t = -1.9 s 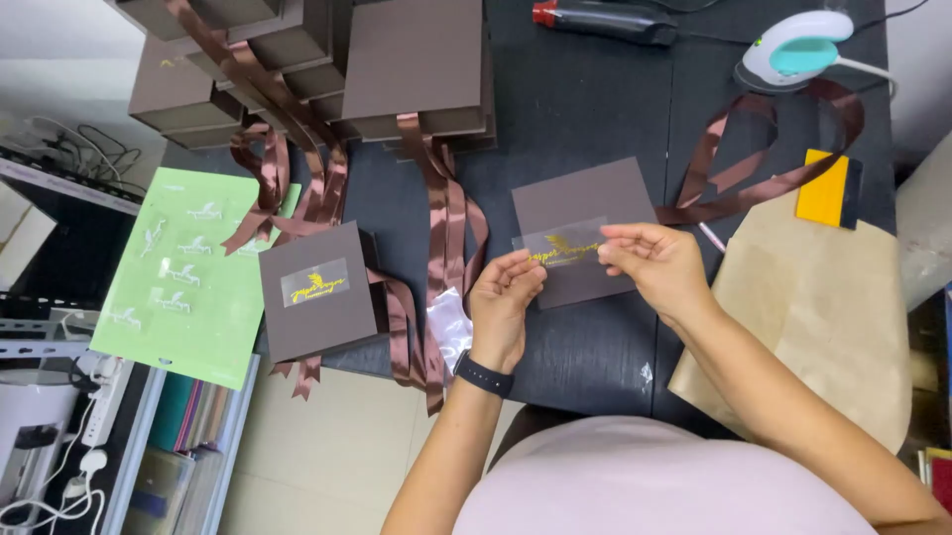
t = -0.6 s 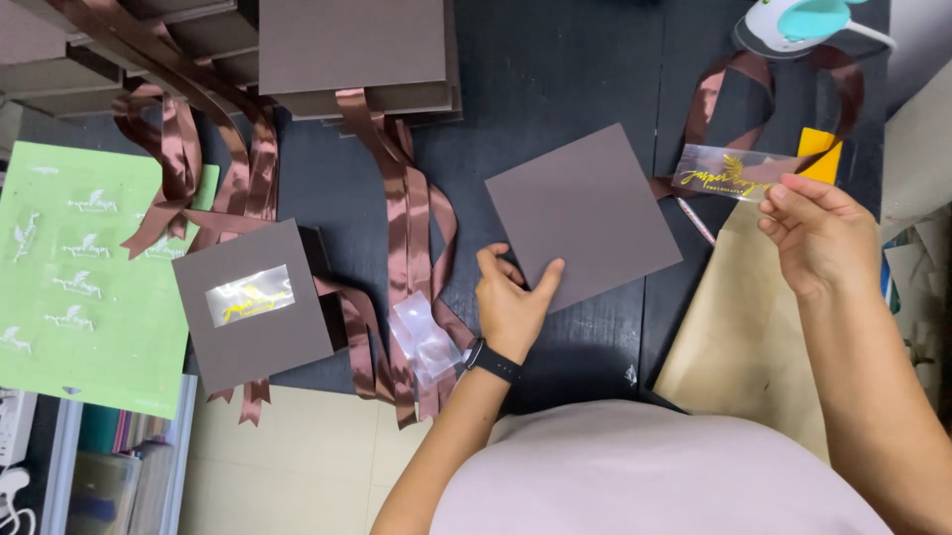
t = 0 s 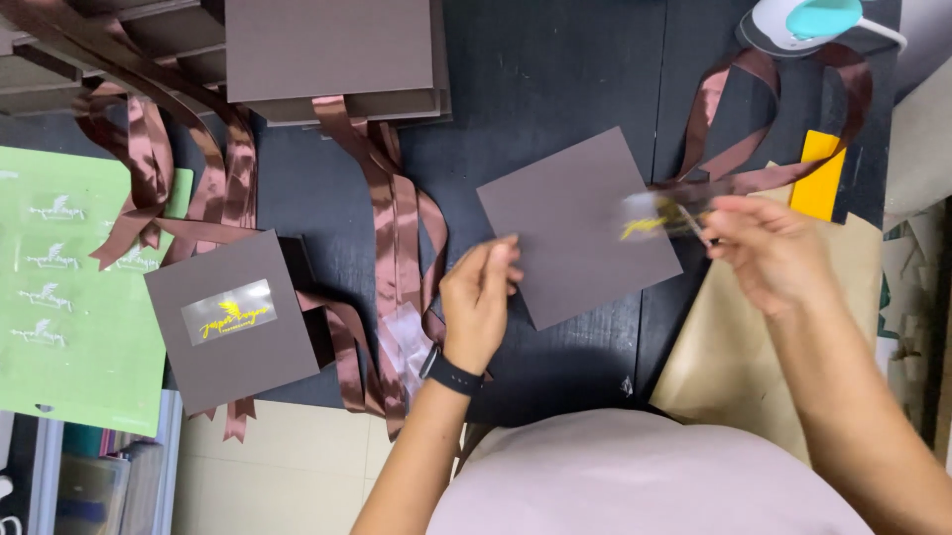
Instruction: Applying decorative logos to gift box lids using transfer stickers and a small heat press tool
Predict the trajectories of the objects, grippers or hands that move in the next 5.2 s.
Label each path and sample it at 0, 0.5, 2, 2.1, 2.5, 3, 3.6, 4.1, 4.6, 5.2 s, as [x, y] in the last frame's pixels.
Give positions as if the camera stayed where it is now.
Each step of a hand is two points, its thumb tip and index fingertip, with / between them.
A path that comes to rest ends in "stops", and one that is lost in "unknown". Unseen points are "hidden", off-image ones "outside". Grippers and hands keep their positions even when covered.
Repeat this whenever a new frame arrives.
clear gold logo transfer: [665, 215] [584, 229] [555, 304] [554, 304] [595, 299] [596, 282] [583, 231] stops
left hand: [499, 248]/[519, 241] [535, 230]/[535, 227] [525, 344]/[513, 333] [511, 330]/[508, 340] [463, 324]/[445, 353] [497, 295]/[519, 261] [537, 235]/[535, 230] stops
right hand: [719, 222]/[718, 204] [625, 226]/[628, 208] [593, 279]/[587, 273] [591, 280]/[584, 272] [636, 274]/[629, 265] [644, 282]/[642, 263] [624, 229]/[653, 227] [627, 226]/[640, 231] [624, 247]/[616, 230] [623, 252]/[612, 234]

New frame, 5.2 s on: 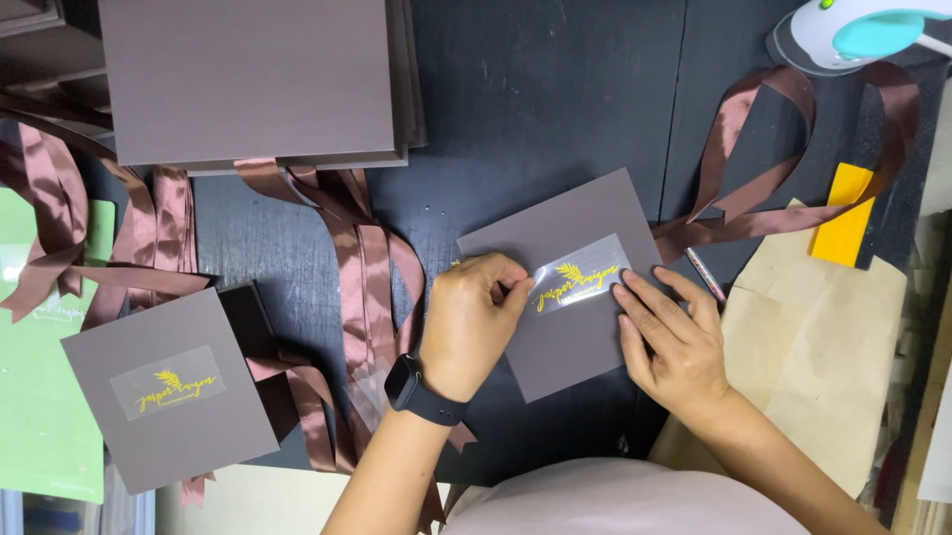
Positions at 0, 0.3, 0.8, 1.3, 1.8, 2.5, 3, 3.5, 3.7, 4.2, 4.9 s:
clear gold logo transfer: [577, 276] [578, 276] [579, 277] [591, 314] [582, 367] [566, 350] [556, 345] stops
floral patterned weeding pen: [704, 273] [704, 273] [704, 273] [704, 274] [738, 292] [717, 326] [698, 358] [677, 368] stops
left hand: [526, 285]/[522, 282] [527, 284]/[522, 283] [529, 281]/[530, 273] [533, 347]/[547, 340] [545, 402]/[547, 391] [575, 384]/[543, 350] [521, 375]/[553, 299] [526, 377]/[544, 294] stops
right hand: [624, 310]/[612, 289] [625, 311]/[613, 290] [626, 309]/[614, 289] [699, 298]/[729, 280] [762, 265]/[743, 272] outside/[805, 348] [615, 348]/[624, 327] [592, 338]/[607, 345] stops

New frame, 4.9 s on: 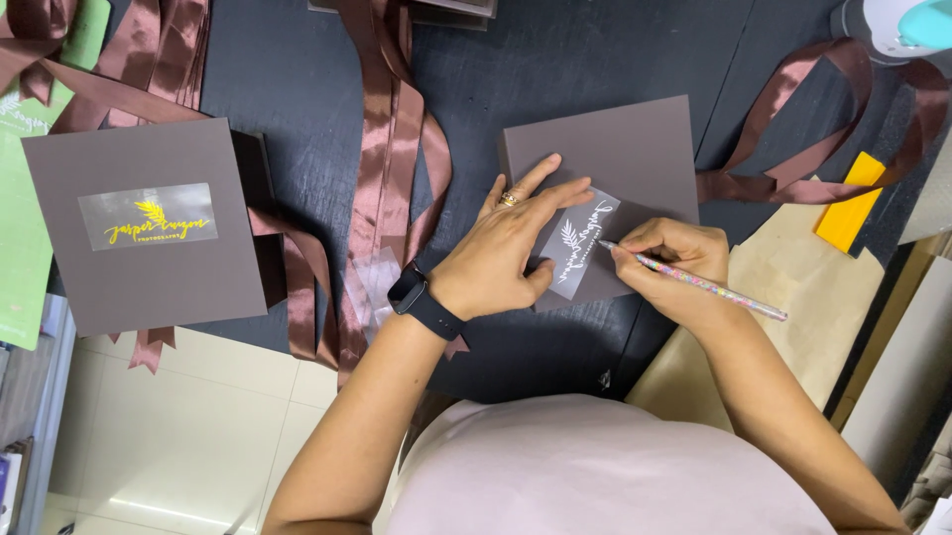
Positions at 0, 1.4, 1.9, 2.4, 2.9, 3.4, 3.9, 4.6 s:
clear gold logo transfer: [580, 242] [580, 242] [581, 244] [581, 246] [582, 244] [580, 247] [625, 224] [670, 180]
floral patterned weeding pen: [693, 279] [695, 296] [654, 316] [714, 291] [739, 190] [712, 187] stops
left hand: [544, 274]/[588, 188] [544, 273]/[586, 189] [544, 274]/[587, 190] [544, 275]/[586, 192] [554, 274]/[581, 195] [555, 281]/[586, 198] [577, 276]/[583, 208] [602, 180]/[632, 154]
right hand: [613, 249]/[626, 255] [635, 244]/[618, 239] [612, 272]/[605, 275] [653, 242]/[649, 238] [728, 227]/[746, 251] [578, 308]/[576, 296] [681, 242]/[687, 239] [722, 191]/[724, 188]

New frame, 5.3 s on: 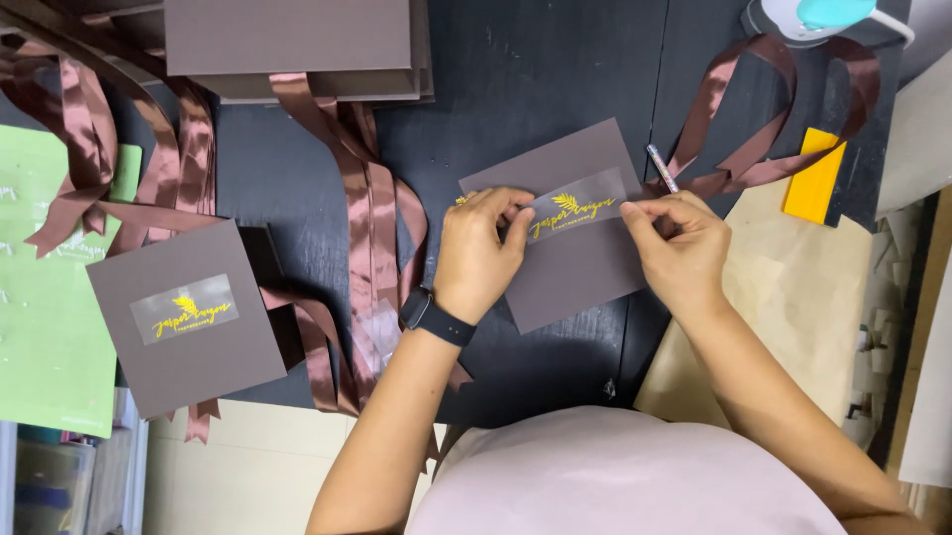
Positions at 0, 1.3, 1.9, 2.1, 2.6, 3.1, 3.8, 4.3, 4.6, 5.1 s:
left hand: [530, 211]/[532, 204] [552, 284]/[519, 221] [554, 283]/[531, 232] stops

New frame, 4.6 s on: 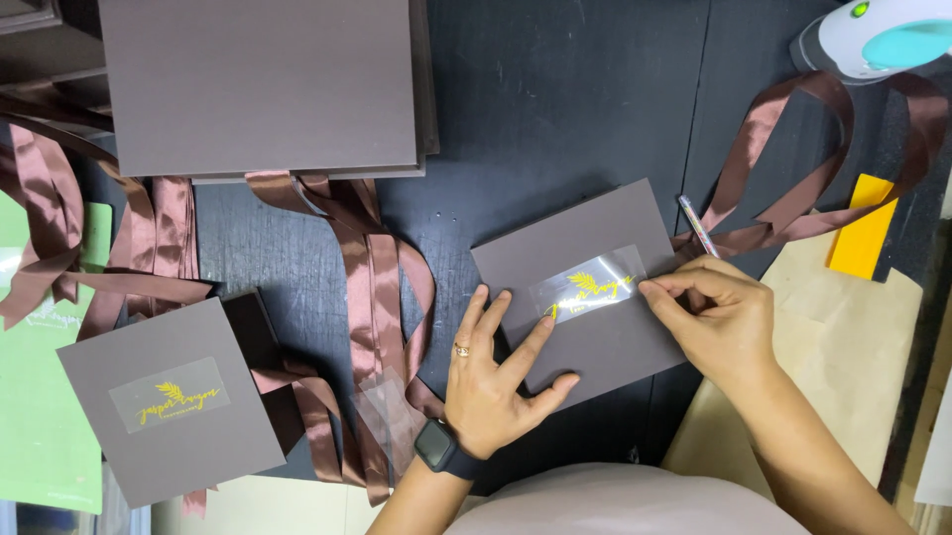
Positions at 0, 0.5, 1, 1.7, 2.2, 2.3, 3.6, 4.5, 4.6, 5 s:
clear gold logo transfer: [589, 285] [587, 285] [619, 317] [595, 342] [570, 338] [570, 336] stops
floral patterned weeding pen: [710, 244] [710, 244] [710, 244] [714, 259] [792, 330] [712, 359] [686, 384] [686, 375] stops
left hand: [575, 370]/[552, 322] [576, 369]/[550, 319] [547, 350]/[532, 309] [598, 384]/[562, 327] [567, 365]/[557, 311] [567, 371]/[555, 310] [567, 370]/[556, 308] [553, 375]/[557, 308] stops
right hand: [647, 283]/[650, 288] [647, 281]/[650, 284] [663, 349]/[676, 347] [708, 291]/[747, 275] [726, 304]/[739, 300] [639, 324]/[642, 316] [605, 339]/[614, 348] [606, 348]/[611, 356] stops

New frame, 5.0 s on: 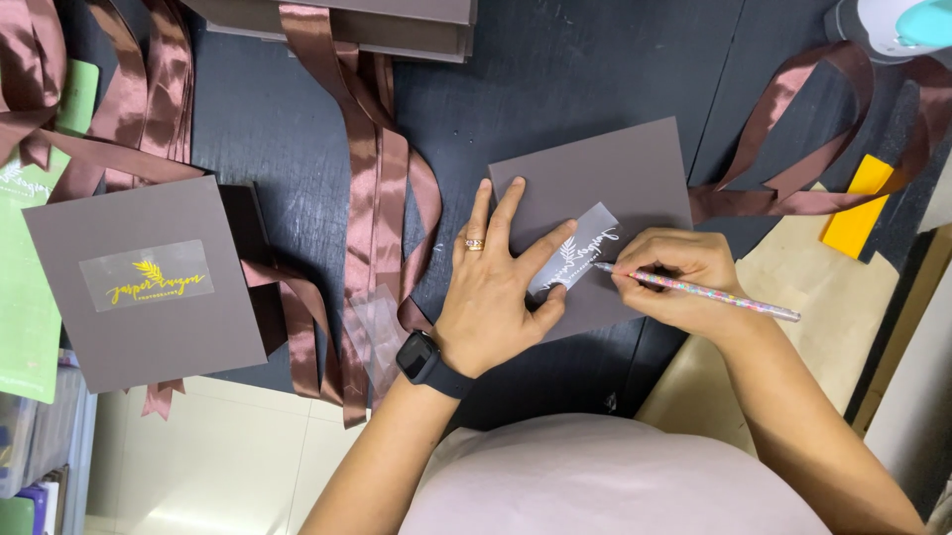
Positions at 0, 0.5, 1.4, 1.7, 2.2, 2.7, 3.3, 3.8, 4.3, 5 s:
clear gold logo transfer: [573, 254] [574, 256] [574, 249] [576, 247] [579, 250] [590, 260] [545, 262] [562, 265] [622, 247] [609, 228]
floral patterned weeding pen: [696, 290] [697, 292] [693, 293] [693, 293] [733, 278] [787, 270] [738, 228] stops
left hand: [557, 295]/[572, 227] [556, 296]/[573, 228] [561, 293]/[585, 264] [564, 293]/[590, 265] [559, 289]/[580, 256] [556, 289]/[546, 260] [517, 284]/[511, 275] [536, 306]/[517, 246] [565, 247]/[581, 235] [566, 225]/[568, 219]
right hand: [612, 272]/[616, 278] [614, 273]/[617, 279] [613, 270]/[617, 276] [614, 271]/[618, 277] [653, 259]/[655, 252] [793, 214]/[786, 205] [611, 329]/[611, 330] [592, 309]/[592, 313] [670, 242]/[682, 230] [675, 257]/[664, 246]

